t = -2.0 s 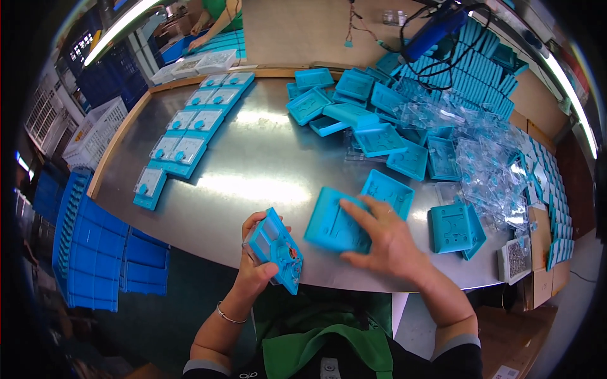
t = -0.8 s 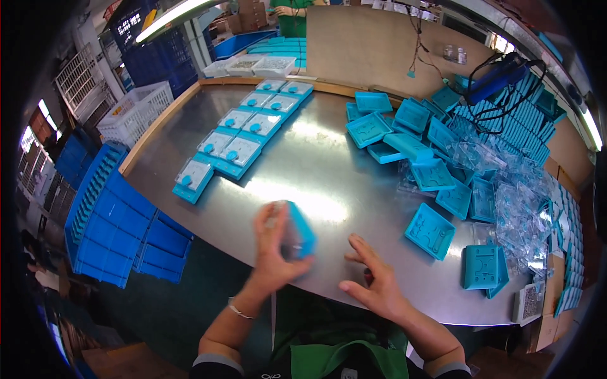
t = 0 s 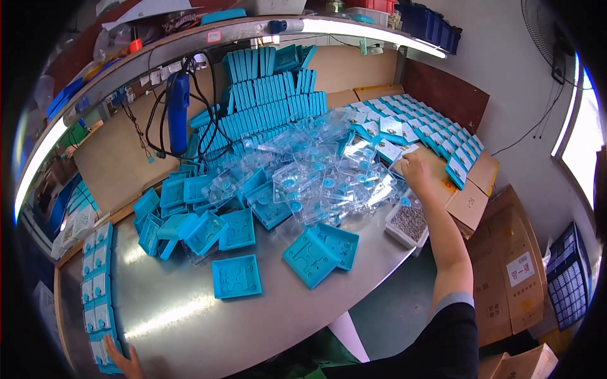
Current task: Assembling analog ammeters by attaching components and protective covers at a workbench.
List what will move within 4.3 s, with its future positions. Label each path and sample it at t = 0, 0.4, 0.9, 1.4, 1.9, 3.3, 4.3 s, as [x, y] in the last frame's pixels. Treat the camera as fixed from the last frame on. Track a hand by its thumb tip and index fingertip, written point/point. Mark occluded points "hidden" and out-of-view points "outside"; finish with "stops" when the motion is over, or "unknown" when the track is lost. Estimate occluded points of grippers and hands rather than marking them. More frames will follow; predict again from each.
teal analog ammeter: [390, 152] [382, 146] [257, 271] [226, 339] [238, 342] [196, 345] hidden
clear cover with teal knob: hidden hidden hidden hidden hidden [231, 281] [226, 327]
small black screwdriver: hidden hidden hidden [231, 331] [227, 345] [261, 271] hidden
left hand: [127, 351]/[106, 337] [156, 367]/[140, 354] [213, 328]/[240, 321] [231, 351]/[221, 333] [241, 350]/[243, 340] [203, 358]/[198, 345] unknown
right hand: [400, 161]/[403, 157] [380, 154]/[385, 153] [302, 256]/[286, 250] [217, 277]/[209, 272] [225, 303]/[214, 294] [252, 280]/[247, 272] [246, 339]/[228, 325]

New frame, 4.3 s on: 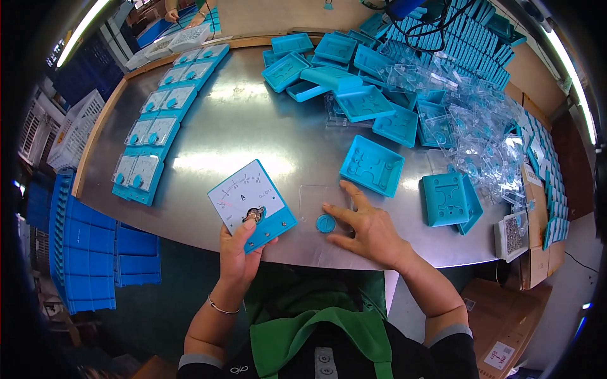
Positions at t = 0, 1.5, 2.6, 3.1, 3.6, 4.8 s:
teal analog ammeter: hidden [313, 233] [316, 236] [320, 243] [327, 245] [310, 235]
clear cover with teal knob: [324, 209] [312, 217] [317, 228] [321, 234] [328, 236] [311, 227]
right hand: [336, 235]/[329, 208] [325, 240]/[316, 209] [348, 243]/[337, 248] [327, 260]/[321, 255] [327, 271]/[328, 260] [346, 256]/[338, 257]

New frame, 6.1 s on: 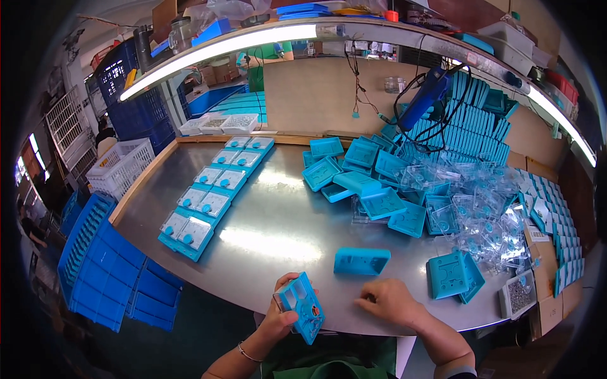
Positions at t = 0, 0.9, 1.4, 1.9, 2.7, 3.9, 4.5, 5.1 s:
teal analog ammeter: [302, 308] [299, 310] [308, 305] [300, 293] [319, 266] [269, 162] stops
teal plastic back case: [361, 262] [353, 268] [372, 266] [316, 294] [317, 288] hidden hidden hidden
clear cover with teal knob: [282, 303] [284, 311] [295, 304] [293, 290] [322, 258] [270, 159] stops
teal analog ammeter: hidden hidden hidden hidden hidden [542, 212] [516, 192] [340, 290]
small black screwdriver: [370, 298] [407, 279] [397, 286] [380, 291] [351, 298] hidden hidden [368, 287]
left hand: [295, 317]/[296, 276] [284, 318]/[291, 279] [288, 316]/[298, 275] [310, 312]/[300, 264] [318, 298]/[314, 257] [284, 270]/[287, 255] [352, 279]/[360, 266] [339, 298]/[345, 290]
right hand: [358, 302]/[364, 298] [382, 256]/[381, 257] [380, 301]/[380, 265] [328, 329]/[335, 282] [333, 255]/[327, 247] [526, 225]/[528, 229] [510, 219]/[517, 199] [399, 242]/[391, 236]

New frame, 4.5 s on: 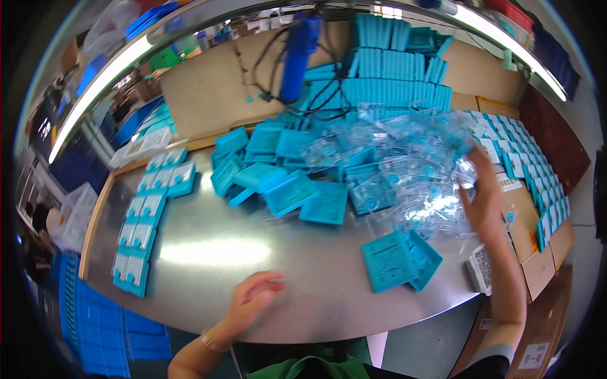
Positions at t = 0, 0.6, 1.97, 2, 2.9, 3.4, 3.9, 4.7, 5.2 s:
teal analog ammeter: [460, 147] [256, 307] [251, 304] [251, 305] [224, 294] [220, 295] [229, 300] [255, 311] [255, 311]
clear cover with teal knob: hidden hidden [364, 199] [364, 197] [283, 278] [279, 287] [280, 273] [256, 295] [254, 292]
small black screwdriver: hidden [263, 311] hidden hidden hidden [349, 295] [310, 280] hidden hidden
left hand: [264, 293]/[273, 275] [257, 316]/[267, 302] [256, 322]/[259, 308] [256, 321]/[258, 307] [226, 306]/[227, 295] [221, 304]/[224, 295] [212, 303]/[229, 295] [230, 303]/[259, 301] [257, 320]/[262, 306]
right hand: [457, 182]/[462, 156] [279, 259]/[269, 253] [349, 226]/[357, 221] [362, 223]/[370, 219] [293, 297]/[276, 272] [292, 306]/[282, 279] [293, 295]/[285, 266] [267, 315]/[260, 288] [270, 317]/[261, 285]

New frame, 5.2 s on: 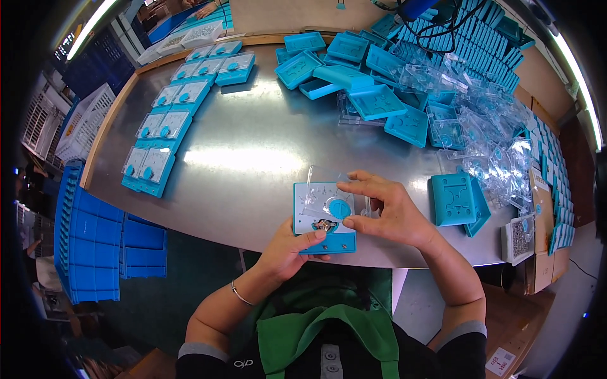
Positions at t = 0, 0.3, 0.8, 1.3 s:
clear cover with teal knob: [336, 194] [333, 203] [329, 210] [332, 210]
left hand: [322, 232]/[324, 216] [318, 236]/[328, 221] [313, 231]/[328, 222] [308, 218]/[331, 224]
right hand: [351, 227]/[345, 187] [349, 229]/[340, 189] [342, 236]/[332, 200] [342, 235]/[335, 202]

